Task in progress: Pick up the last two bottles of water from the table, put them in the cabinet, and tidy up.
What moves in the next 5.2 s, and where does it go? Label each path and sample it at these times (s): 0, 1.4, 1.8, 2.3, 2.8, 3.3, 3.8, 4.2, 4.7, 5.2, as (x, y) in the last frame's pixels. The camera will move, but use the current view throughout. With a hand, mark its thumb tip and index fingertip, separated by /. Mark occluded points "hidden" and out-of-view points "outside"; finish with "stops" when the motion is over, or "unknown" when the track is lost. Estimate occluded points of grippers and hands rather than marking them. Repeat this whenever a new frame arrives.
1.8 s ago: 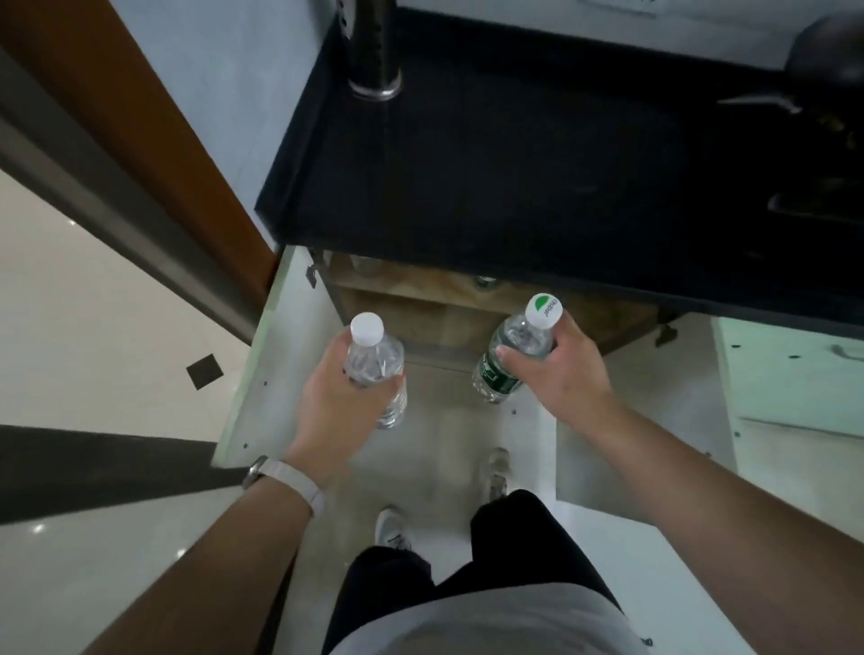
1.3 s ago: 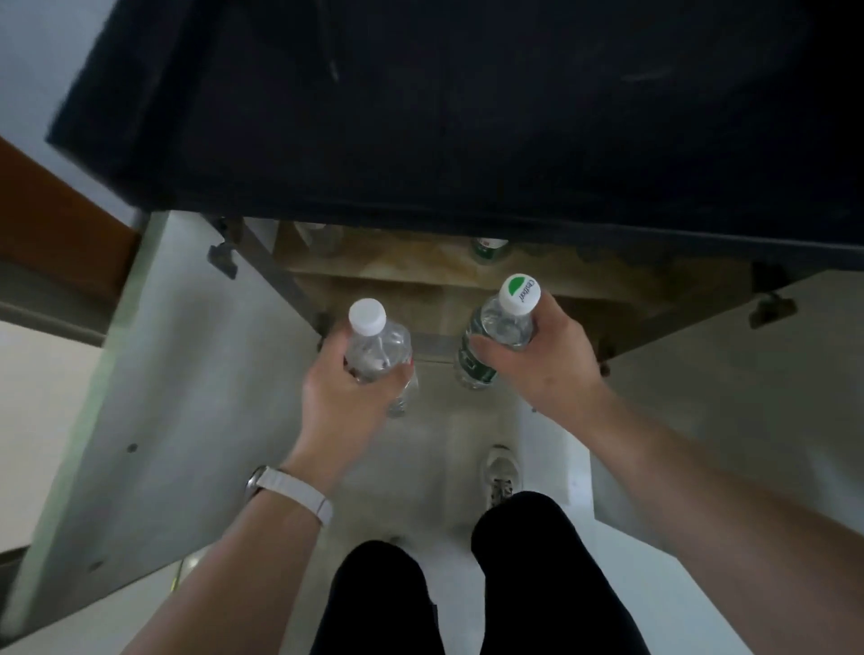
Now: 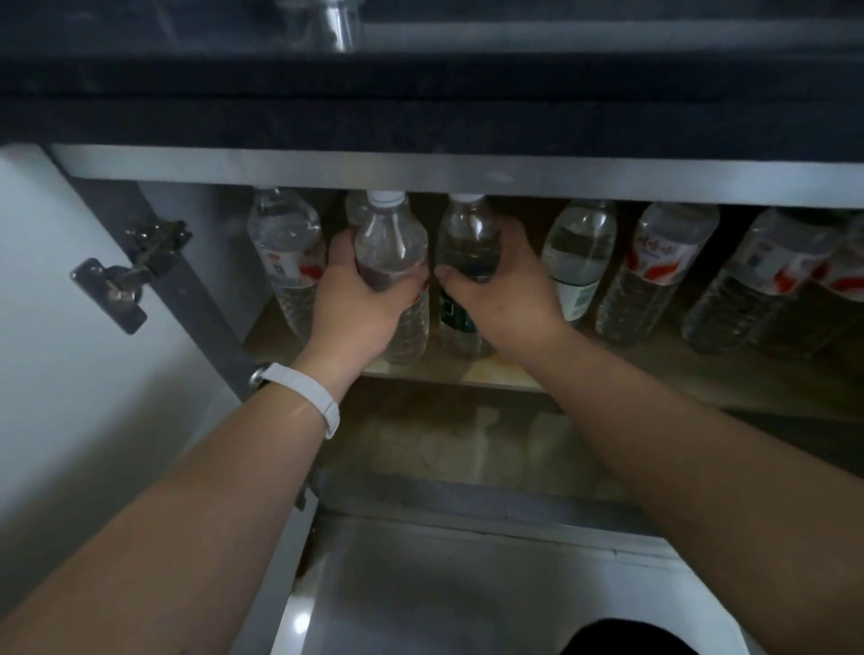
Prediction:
water bottle with red and white label: (756, 280) (756, 280) (756, 280) (753, 277) (741, 277) (771, 286) (775, 291) (775, 290) (800, 290) (814, 291)
water bottle with red and white label: (823, 294) (823, 294) (823, 294) (826, 286) (819, 287) (862, 303) outside outside outside outside
left hand: (425, 264)/(377, 227) (650, 385)/(649, 310) (789, 363)/(806, 281) (794, 317)/(744, 254) (779, 318)/(721, 276) (790, 347)/(766, 296) (787, 352)/(767, 299) (777, 349)/(744, 296) (803, 350)/(773, 294) (666, 374)/(639, 305)
right hand: (438, 266)/(480, 216) (740, 356)/(777, 313) (852, 351)/outside (842, 298)/outside (804, 309)/(843, 288) (831, 348)/outside (798, 348)/outside (815, 347)/outside (831, 348)/outside (769, 385)/(811, 344)

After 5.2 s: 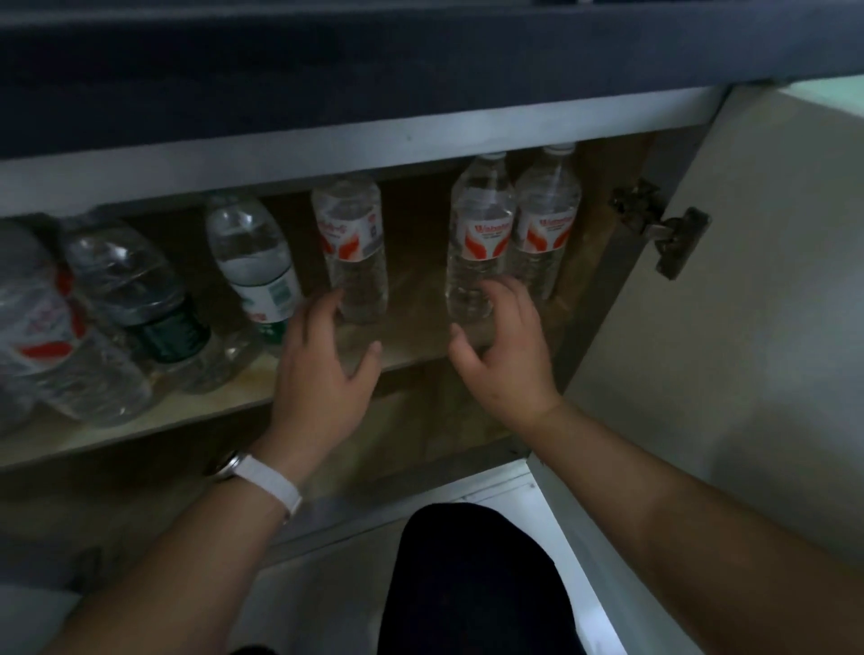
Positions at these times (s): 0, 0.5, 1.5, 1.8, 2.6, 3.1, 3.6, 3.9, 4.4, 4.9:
water bottle with red and white label: (57, 338) (57, 338) (57, 338) (57, 338) (57, 338) (57, 338) (57, 338) (34, 319) (94, 310) (179, 286)
water bottle with dark green label: (146, 305) (146, 305) (146, 305) (146, 305) (146, 305) (146, 305) (146, 305) (150, 289) (217, 283) (261, 276)
water bottle with green cap: (257, 270) (259, 269) (319, 266) (321, 264) (344, 252) (351, 261) stops
water bottle with red and white label: (352, 246) (354, 245) (402, 258) (403, 254) (413, 239) (407, 246) stops
left hand: (377, 344)/(337, 287) (301, 318)/(248, 285) (357, 330)/(316, 305) (355, 330)/(313, 303) (371, 310)/(333, 291) (265, 377)/(238, 346) (90, 391)/(25, 389) (106, 374)/(37, 379) (132, 370)/(91, 346) (201, 342)/(177, 306)
right hand: (453, 328)/(476, 283) (335, 301)/(384, 252) (396, 326)/(408, 277) (378, 328)/(419, 278) (391, 303)/(424, 272) (362, 329)/(396, 279) (181, 372)/(223, 314) (148, 372)/(196, 313) (215, 365)/(251, 317) (253, 352)/(277, 298)

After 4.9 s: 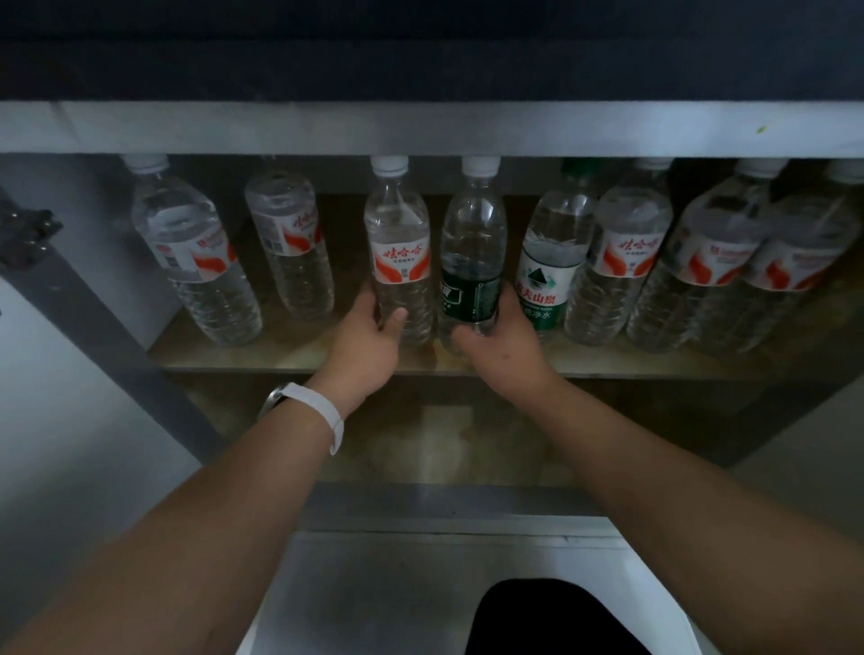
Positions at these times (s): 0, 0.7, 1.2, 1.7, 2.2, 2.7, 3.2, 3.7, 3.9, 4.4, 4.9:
water bottle with red and white label: (193, 253) (193, 253) (193, 253) (193, 253) (192, 249) (203, 249) (209, 259) (208, 258) (214, 253) (232, 249) (223, 252)
water bottle with red and white label: (290, 239) (290, 239) (290, 239) (290, 239) (289, 232) (298, 236) (296, 249) (291, 252) (295, 249) (308, 242) (301, 245)
left hand: (403, 305)/(388, 270) (404, 306)/(383, 280) (402, 307)/(379, 270) (259, 339)/(227, 309) (250, 309)/(197, 288) (250, 312)/(210, 281) (247, 330)/(223, 285) (259, 321)/(215, 283) (257, 315)/(226, 286) (267, 311)/(231, 277) (268, 324)/(225, 284)
right hand: (446, 325)/(473, 281) (441, 318)/(471, 289) (447, 316)/(478, 280) (379, 355)/(391, 300) (277, 296)/(324, 255) (283, 306)/(319, 267) (265, 332)/(322, 289) (274, 340)/(324, 281) (271, 328)/(316, 282) (271, 319)/(323, 278) (272, 326)/(315, 296)

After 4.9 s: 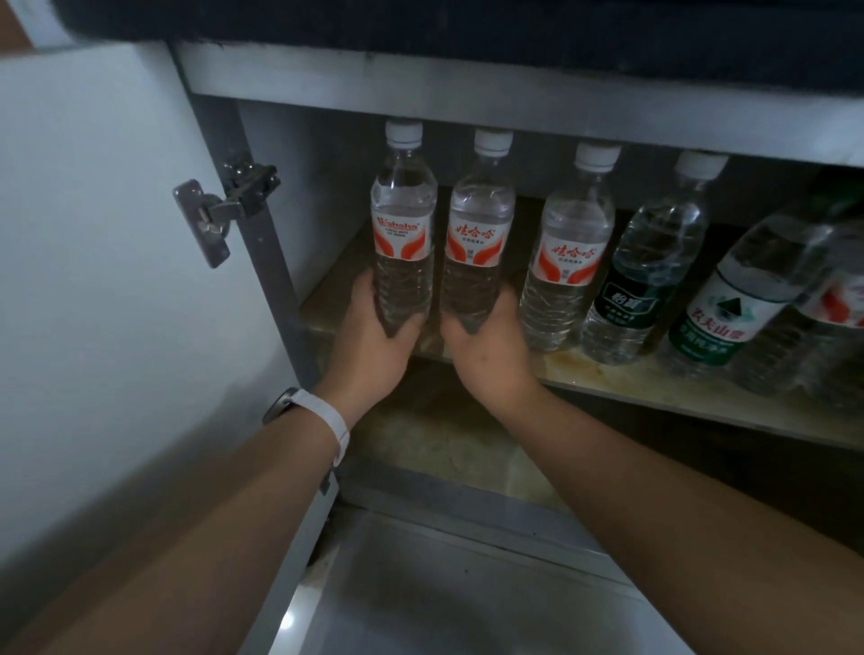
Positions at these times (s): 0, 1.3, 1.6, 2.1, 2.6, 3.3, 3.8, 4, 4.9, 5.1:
pale green cabinet door: (135, 324) (135, 324) (135, 324) (135, 324) (101, 467) (127, 466) (282, 405) (293, 388) (291, 339) (290, 323)

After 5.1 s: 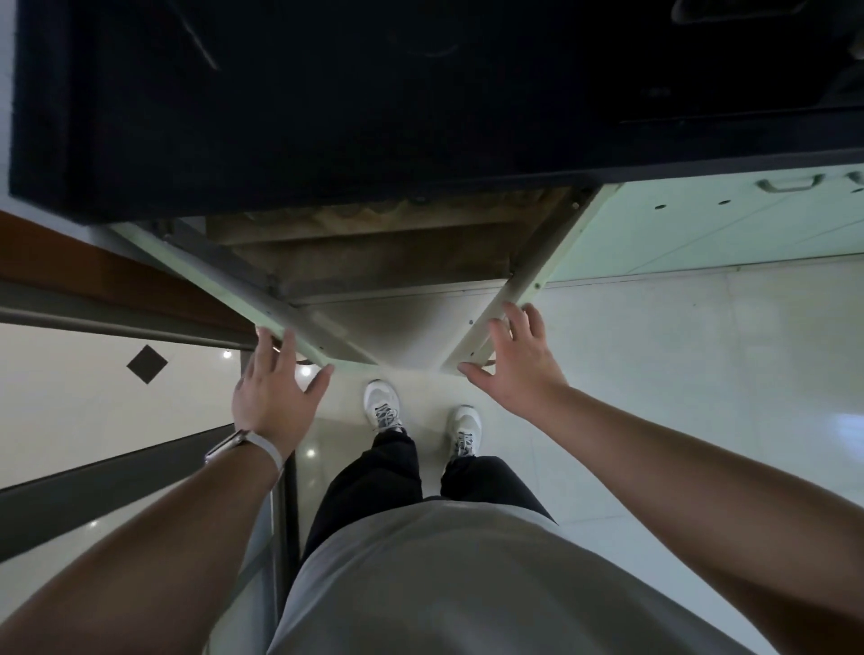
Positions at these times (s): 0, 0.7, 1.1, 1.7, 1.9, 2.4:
pale green cabinet door: (236, 294) (234, 279) (248, 265) (253, 227) (250, 222) (225, 209)
pale green cabinet door: (529, 280) (504, 256) (503, 240) (499, 207) (496, 204) (516, 190)
left hand: (327, 366)/(284, 331) (342, 344)/(329, 322) (341, 305)/(325, 254) (348, 233)/(334, 172) (345, 210)/(333, 155) (333, 186)/(333, 136)
right hand: (463, 363)/(492, 326) (422, 313)/(445, 267) (410, 290)/(424, 225) (398, 228)/(403, 157) (402, 215)/(405, 151) (427, 189)/(439, 135)

